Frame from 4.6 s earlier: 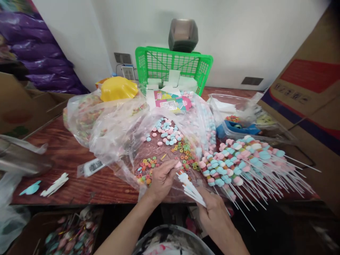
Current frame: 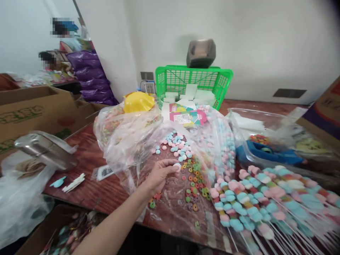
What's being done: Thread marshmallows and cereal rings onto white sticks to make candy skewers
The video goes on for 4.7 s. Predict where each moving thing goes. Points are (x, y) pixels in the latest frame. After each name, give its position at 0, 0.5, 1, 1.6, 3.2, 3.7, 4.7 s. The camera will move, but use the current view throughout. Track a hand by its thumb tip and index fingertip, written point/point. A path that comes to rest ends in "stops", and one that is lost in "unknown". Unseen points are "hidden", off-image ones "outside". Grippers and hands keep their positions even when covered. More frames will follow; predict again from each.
bunch of white sticks: hidden hidden hidden (221, 221) (223, 233) (250, 240) (214, 226)
pink and blue marshmallow: (177, 167) (181, 179) (189, 178) (191, 182) hidden (226, 212) (204, 210)
left hand: (182, 166)/(182, 162) (183, 181)/(182, 173) (188, 179)/(187, 173) (193, 185)/(189, 176) (208, 221)/(217, 219) (184, 169)/(188, 172) (187, 172)/(189, 175)

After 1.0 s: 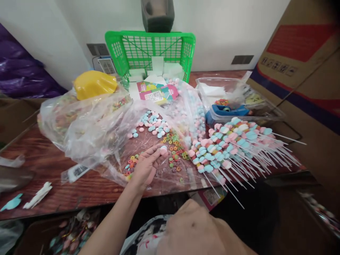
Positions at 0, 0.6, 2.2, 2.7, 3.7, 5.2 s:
bunch of white sticks: hidden (194, 172) (197, 181) (214, 176) (191, 179) (195, 174)
pink and blue marshmallow: (164, 150) (165, 152) hidden (197, 166) (182, 171) (188, 169)
left hand: (163, 151)/(162, 146) (166, 153)/(164, 148) (184, 176)/(190, 172) (161, 146)/(165, 147) (164, 148)/(166, 149) (161, 133)/(158, 137)
right hand: outside (187, 178)/(192, 192) (187, 185)/(186, 193) (195, 171)/(196, 179) (188, 178)/(182, 177) (189, 176)/(185, 170)

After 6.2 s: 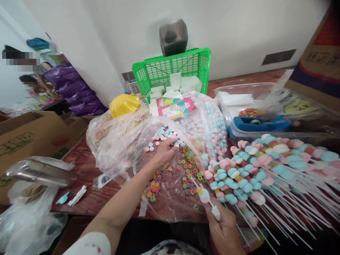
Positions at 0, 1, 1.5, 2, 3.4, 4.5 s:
bunch of white sticks: (215, 210) (198, 212) (195, 220) (212, 201) (213, 201) (203, 207)
pink and blue marshmallow: (205, 197) (191, 200) (189, 202) (202, 195) (204, 194) hidden
blue and white marshmallow: hidden (173, 175) (178, 179) (199, 182) (197, 181) (190, 188)
left hand: (176, 147)/(180, 143) (175, 180)/(174, 172) (176, 184)/(180, 177) (191, 188)/(198, 175) (183, 167)/(185, 168) (182, 184)/(184, 181)
right hand: (209, 206)/(201, 196) (197, 212)/(189, 203) (197, 217)/(185, 203) (203, 202)/(198, 198) (207, 202)/(201, 196) (205, 211)/(197, 209)

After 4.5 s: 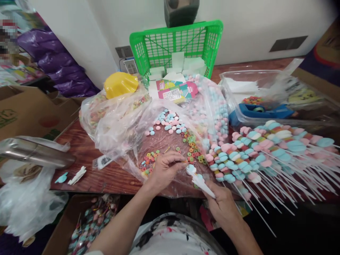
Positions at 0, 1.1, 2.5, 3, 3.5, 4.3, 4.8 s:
bunch of white sticks: (203, 186) (208, 189) hidden (199, 180) (197, 186) (201, 182) (201, 178)
blue marshmallow: hidden hidden hidden (173, 151) (176, 162) (180, 156) (185, 153)
left hand: (187, 164)/(188, 162) (190, 169)/(197, 168) (170, 130)/(172, 130) (177, 156)/(174, 147) (182, 168)/(180, 160) (183, 159)/(184, 153) (180, 152)/(182, 145)

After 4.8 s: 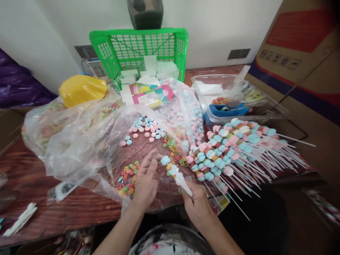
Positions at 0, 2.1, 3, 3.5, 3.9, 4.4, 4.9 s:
bunch of white sticks: (183, 184) hidden (185, 172) (189, 183) (191, 186) (191, 186) (200, 204)
pink marshmallow: hidden hidden (151, 147) (156, 163) (154, 163) (155, 165) (155, 185)
left hand: (159, 162)/(161, 154) (151, 141)/(150, 144) (151, 148)/(153, 142) (155, 164)/(157, 156) (152, 164)/(152, 156) (153, 165)/(151, 157) (153, 185)/(150, 175)

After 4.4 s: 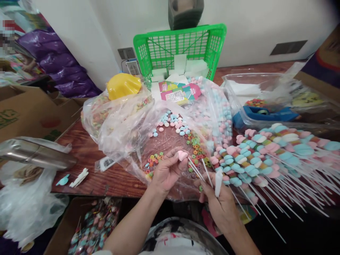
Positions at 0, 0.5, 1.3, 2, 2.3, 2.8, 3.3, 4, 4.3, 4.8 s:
bunch of white sticks: (217, 183) (228, 200) (212, 217) (220, 195) (210, 188) (210, 185) (205, 195) (216, 193) (219, 193) (233, 179)
pink marshmallow: (182, 155) (184, 172) (180, 193) (170, 171) (172, 164) (178, 165) (181, 163) (186, 166) (194, 174) (208, 165)
left hand: (181, 155)/(179, 148) (183, 171)/(181, 162) (180, 197)/(182, 184) (172, 172)/(176, 164) (174, 165)/(177, 158) (179, 166)/(182, 157) (184, 163)/(187, 159) (187, 165)/(189, 161) (194, 172)/(200, 167) (183, 149)/(186, 149)
right hand: (203, 181)/(199, 177) (213, 201)/(207, 197) (222, 222)/(204, 207) (205, 199)/(208, 211) (203, 190)/(198, 191) (206, 188)/(200, 187) (200, 193)/(191, 184) (203, 194)/(199, 187) (202, 192)/(198, 185) (215, 179)/(214, 186)

